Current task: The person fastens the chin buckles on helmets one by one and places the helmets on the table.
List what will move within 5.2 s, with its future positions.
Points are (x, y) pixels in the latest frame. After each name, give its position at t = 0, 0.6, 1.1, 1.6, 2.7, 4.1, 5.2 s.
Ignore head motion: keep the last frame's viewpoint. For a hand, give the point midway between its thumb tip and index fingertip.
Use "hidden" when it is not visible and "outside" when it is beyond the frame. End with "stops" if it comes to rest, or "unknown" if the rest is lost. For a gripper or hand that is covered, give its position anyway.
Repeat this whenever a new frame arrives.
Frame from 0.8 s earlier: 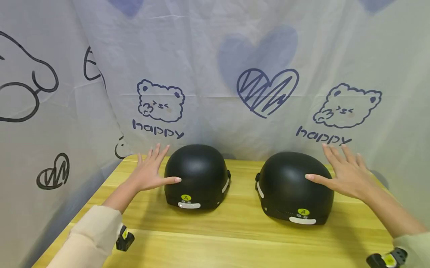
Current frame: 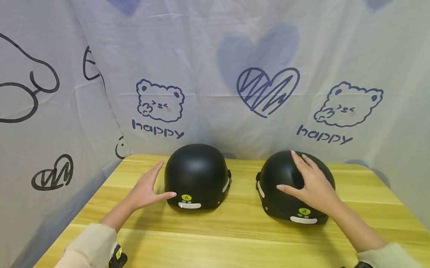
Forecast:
black helmet: (197, 176) (197, 176) (197, 176) (197, 176) (196, 177) (195, 175) (196, 167)
left hand: (170, 174) (170, 180) (168, 183) (169, 183) (172, 185) (169, 182) (168, 173)
right hand: (280, 166) (251, 177) (231, 186) (221, 189) (217, 189) (216, 186) (220, 176)

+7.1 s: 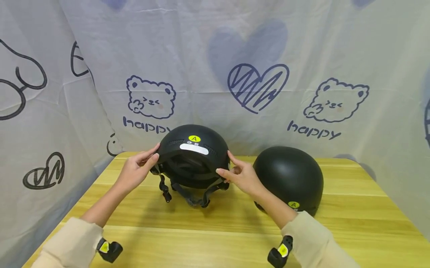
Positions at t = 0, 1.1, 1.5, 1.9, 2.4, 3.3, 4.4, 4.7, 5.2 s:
black helmet: (192, 157) (194, 155) (194, 155) (194, 156) (193, 160) (192, 169) (194, 171) stops
left hand: (161, 149) (167, 147) (167, 149) (167, 149) (165, 149) (162, 153) (164, 158) (165, 160) (171, 160)

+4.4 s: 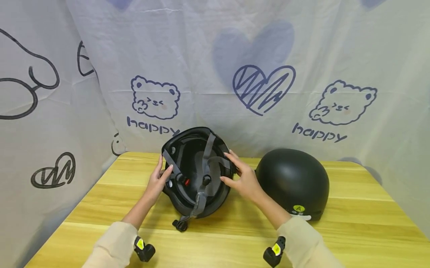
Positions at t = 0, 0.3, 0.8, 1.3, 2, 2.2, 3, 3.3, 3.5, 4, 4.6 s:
left hand: (167, 159) (169, 160) (174, 161) (185, 172) (191, 180) (190, 180) (190, 182) (190, 180) (190, 176) (187, 163) (186, 159)

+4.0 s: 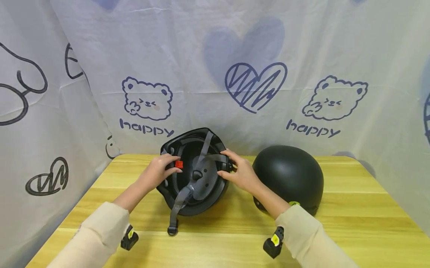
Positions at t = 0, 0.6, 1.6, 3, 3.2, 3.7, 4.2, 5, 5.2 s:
left hand: (181, 163) (181, 159) (175, 150) (174, 155) (174, 155) (173, 157) (175, 159) stops
right hand: (218, 161) (225, 162) (223, 155) (175, 189) (173, 191) (171, 196) (171, 198) (175, 214) (178, 218)

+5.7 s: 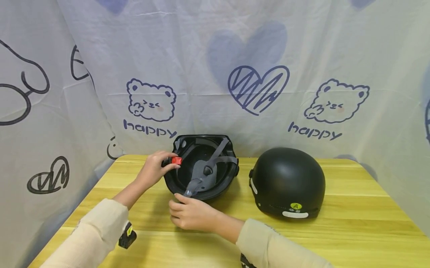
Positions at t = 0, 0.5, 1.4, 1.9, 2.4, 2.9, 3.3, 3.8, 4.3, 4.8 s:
left hand: (179, 160) (180, 160) (179, 160) (181, 159) (187, 158) (191, 158) (193, 161) (195, 164) (196, 164) (194, 167)
right hand: (175, 210) (176, 205) (193, 180) (204, 172) (205, 168) (203, 163) (201, 164) (201, 166) (203, 164) (202, 168)

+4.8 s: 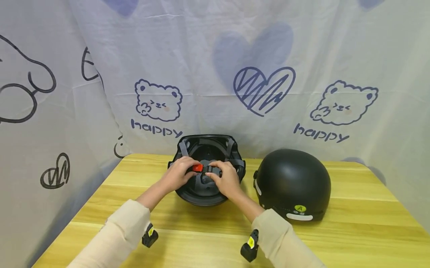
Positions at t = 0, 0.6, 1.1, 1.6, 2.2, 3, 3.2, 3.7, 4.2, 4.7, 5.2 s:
left hand: (198, 167) (197, 172) (196, 173) (199, 176) (199, 172) (190, 160) (189, 162) (184, 151) (183, 144) (184, 135) (183, 137)
right hand: (206, 167) (205, 172) (203, 173) (203, 176) (205, 170) (229, 150) (231, 150) (230, 154) (228, 154) (224, 153) (223, 153)

